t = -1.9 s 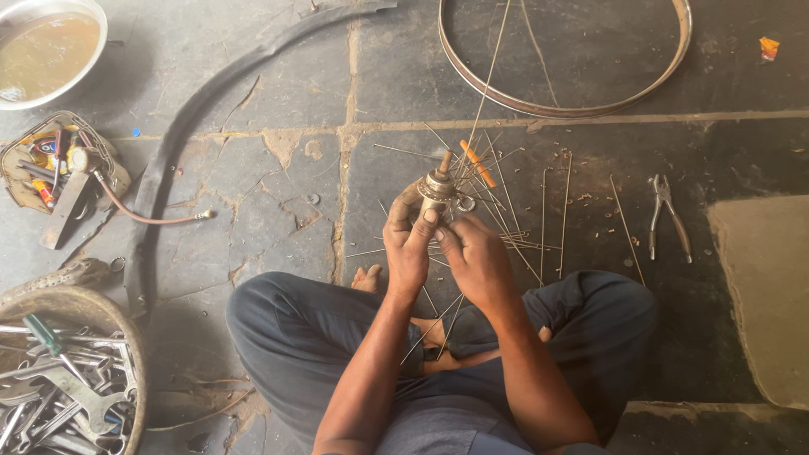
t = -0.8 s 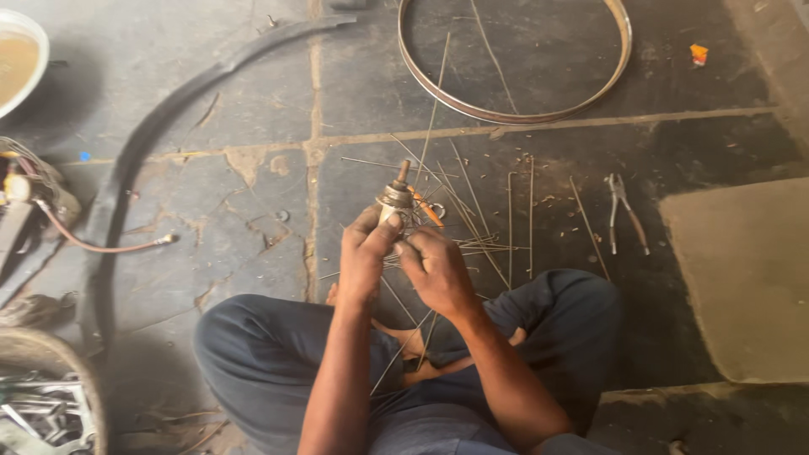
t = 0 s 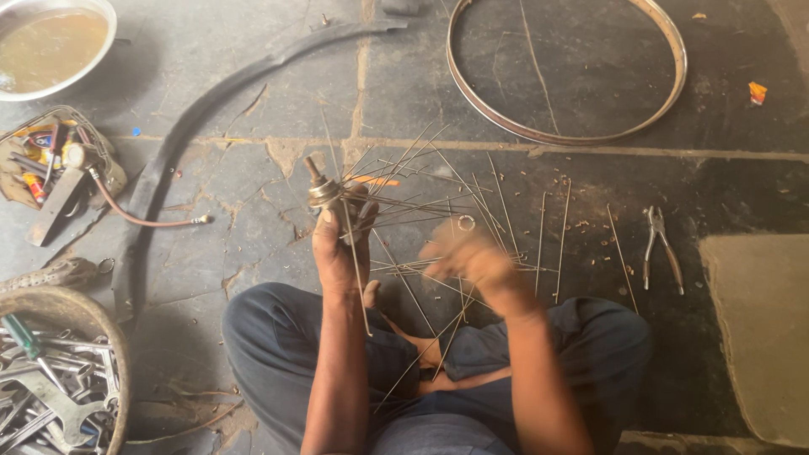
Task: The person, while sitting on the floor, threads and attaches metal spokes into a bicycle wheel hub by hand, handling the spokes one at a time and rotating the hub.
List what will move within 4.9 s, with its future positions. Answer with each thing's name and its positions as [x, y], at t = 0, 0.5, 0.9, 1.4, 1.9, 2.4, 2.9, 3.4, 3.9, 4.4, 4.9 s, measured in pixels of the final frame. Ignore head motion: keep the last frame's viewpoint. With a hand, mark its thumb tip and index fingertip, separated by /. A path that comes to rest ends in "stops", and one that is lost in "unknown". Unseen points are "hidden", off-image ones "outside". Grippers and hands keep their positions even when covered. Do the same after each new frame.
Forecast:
metal wheel hub with spokes: [329, 202] [334, 203] [346, 206] [356, 208] [365, 221] [383, 225] [370, 219] [383, 225] [361, 231] [419, 248] [466, 289]
orange plastic spoke reflector: [374, 181] [371, 189] [372, 186] [377, 186] [376, 177] [370, 172] [390, 179] [410, 183] [413, 187] [454, 198] [472, 209]
thin metal spoke: [356, 265] [364, 266] [369, 248] [380, 248] [391, 265] [412, 263] [425, 283] [436, 301] [510, 268] hidden hidden
left hand: [325, 217]/[346, 202] [330, 220]/[344, 190] [337, 219]/[354, 187] [343, 222]/[364, 191] [355, 240]/[381, 206] [383, 233]/[389, 199] [354, 229]/[377, 206] [376, 240]/[399, 218] [352, 244]/[372, 213] [415, 265]/[445, 244] [464, 315]/[473, 295]
right hand: [474, 269]/[443, 242] [616, 295]/[512, 235] [402, 331]/[377, 281] [374, 363]/[369, 313] [441, 328]/[449, 290] [417, 293]/[414, 293] [463, 289]/[463, 285] [455, 323]/[448, 322] [512, 287]/[518, 266] [520, 336]/[480, 337] [507, 224]/[479, 216]

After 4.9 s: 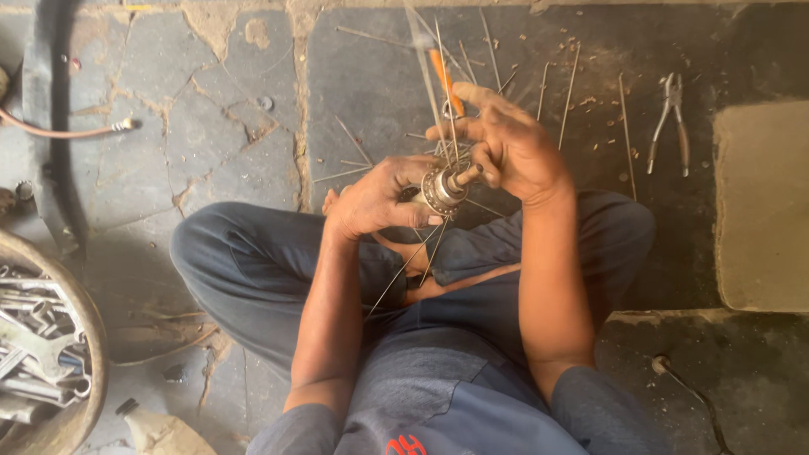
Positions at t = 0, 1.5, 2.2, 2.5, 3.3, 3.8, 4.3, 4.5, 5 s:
metal wheel hub with spokes: [441, 190] [329, 127] [301, 141] [281, 150] [314, 130] [270, 98] [310, 47] [326, 49] [319, 23]
orange plastic spoke reflector: [446, 81] [458, 2] [471, 49] [482, 67] [504, 23] [476, 127] [446, 234] [451, 230] [418, 197]
left hand: [441, 223]/[449, 196] [355, 151]/[356, 108] [319, 168]/[330, 126] [297, 180]/[314, 136] [339, 156]/[335, 126] [298, 111]/[297, 80] [316, 58]/[320, 41] [334, 60]/[334, 46] [319, 31]/[314, 30]
right hand: [494, 101]/[453, 88] [589, 102]/[582, 76] [612, 89]/[617, 81] [503, 132]/[531, 38] [482, 83]/[487, 25] [494, 156]/[518, 126] [442, 264]/[449, 216] [439, 261]/[452, 222] [406, 211]/[407, 203]

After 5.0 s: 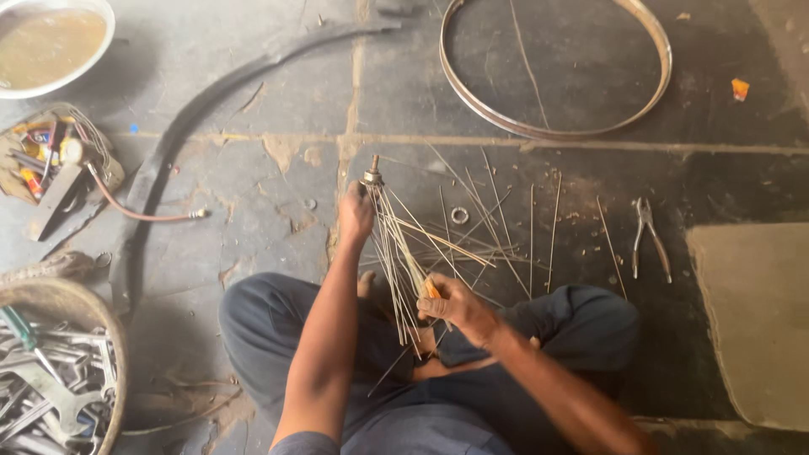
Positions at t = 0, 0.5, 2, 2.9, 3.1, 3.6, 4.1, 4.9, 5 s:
metal wheel hub with spokes: [372, 183] [371, 184] [340, 199] [416, 214] [415, 216] [407, 211] [397, 205] [413, 206] [413, 207]
orange plastic spoke reflector: [432, 293] [431, 307] [547, 255] [556, 229] stops
left hand: [371, 188]/[367, 188] [372, 192]/[366, 195] [343, 203]/[342, 201] [414, 227]/[419, 209] [416, 231]/[419, 214] [415, 218]/[411, 209] [389, 208]/[395, 200] [402, 215]/[410, 199] [401, 216]/[410, 199]
right hand: [422, 305]/[424, 303] [418, 327]/[433, 304] [536, 262]/[558, 252] [461, 271]/[483, 236] [477, 262]/[479, 260] [458, 280]/[462, 261] [462, 275]/[470, 255] [449, 254]/[455, 244] [445, 252]/[451, 246]

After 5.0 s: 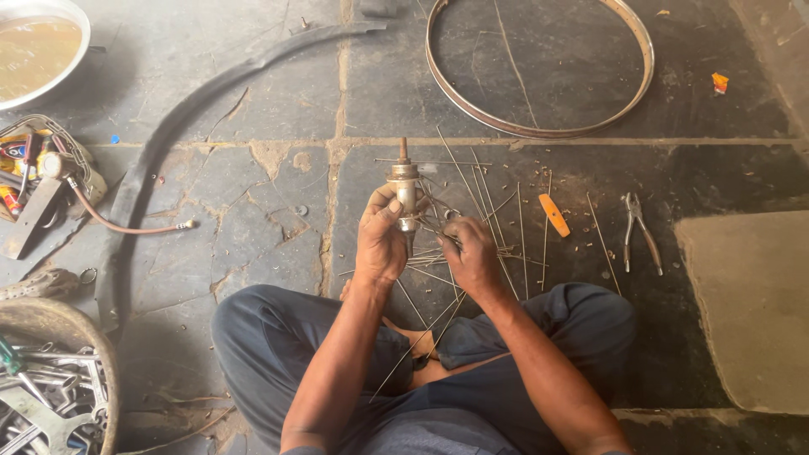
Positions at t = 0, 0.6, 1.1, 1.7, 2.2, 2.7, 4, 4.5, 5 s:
metal wheel hub with spokes: [406, 193] [344, 179] [358, 176] [381, 163] [414, 157] [430, 168] [459, 205] [442, 233] [440, 231]
thin metal spoke: [431, 229] [441, 209] [437, 237] [462, 249] [482, 259] [523, 241] [433, 116] [411, 173] [406, 169]
left hand: [395, 204]/[403, 184] [335, 193]/[340, 171] [350, 187]/[353, 167] [371, 159]/[376, 142] [401, 152]/[407, 140] [417, 163]/[427, 152] [495, 239]/[470, 200] [455, 244]/[448, 206] [453, 254]/[444, 215]
right hand: [441, 238]/[446, 231] [519, 224]/[520, 217] [501, 287]/[496, 285] [493, 298]/[496, 304] [511, 312]/[481, 298] [519, 270]/[515, 247] [443, 144]/[434, 162] [433, 208]/[420, 213] [433, 227]/[434, 202]

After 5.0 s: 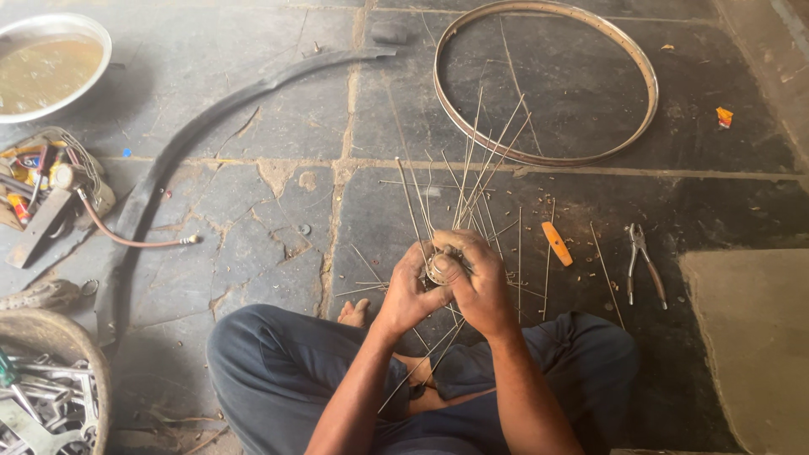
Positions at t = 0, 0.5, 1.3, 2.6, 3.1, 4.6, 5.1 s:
metal wheel hub with spokes: [441, 265] [461, 266] [512, 269] [530, 259] [539, 271] [399, 276] [398, 282]
thin metal spoke: [410, 205] [426, 212] [631, 251] [610, 240] hidden hidden hidden
left hand: [453, 288]/[445, 250] [466, 288]/[455, 253] [438, 275]/[435, 262] [432, 290]/[425, 287] [454, 319]/[445, 278] [419, 285]/[414, 260] [420, 292]/[413, 263]
right hand: [434, 261]/[436, 237] [468, 254]/[468, 253] [559, 242]/[548, 237] [577, 234]/[568, 230] [597, 251]/[587, 242] [427, 321]/[429, 312] [445, 288]/[450, 265]

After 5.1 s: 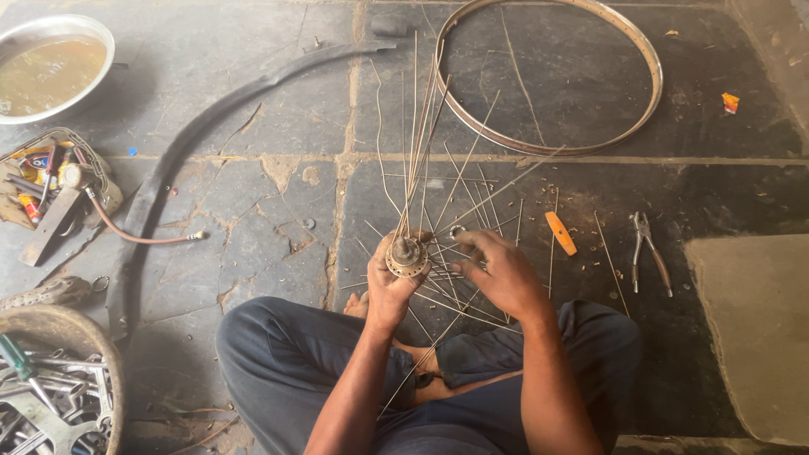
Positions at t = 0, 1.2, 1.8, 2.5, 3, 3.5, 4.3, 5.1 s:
metal wheel hub with spokes: [407, 255] [378, 254] [436, 281] [450, 271] [456, 278] [467, 270] [473, 289] [425, 234]
left hand: [429, 265]/[423, 236] [394, 264]/[399, 235] [450, 298]/[447, 262] [460, 288]/[445, 224] [461, 298]/[447, 216] [466, 294]/[456, 221] [468, 299]/[476, 260] [433, 248]/[427, 224]
right hand: [455, 261]/[460, 237] [449, 268]/[449, 263] [494, 233]/[472, 208] [497, 232]/[484, 223] [492, 238]/[477, 234] [516, 237]/[504, 232] [656, 237]/[655, 208] [436, 193]/[423, 187]

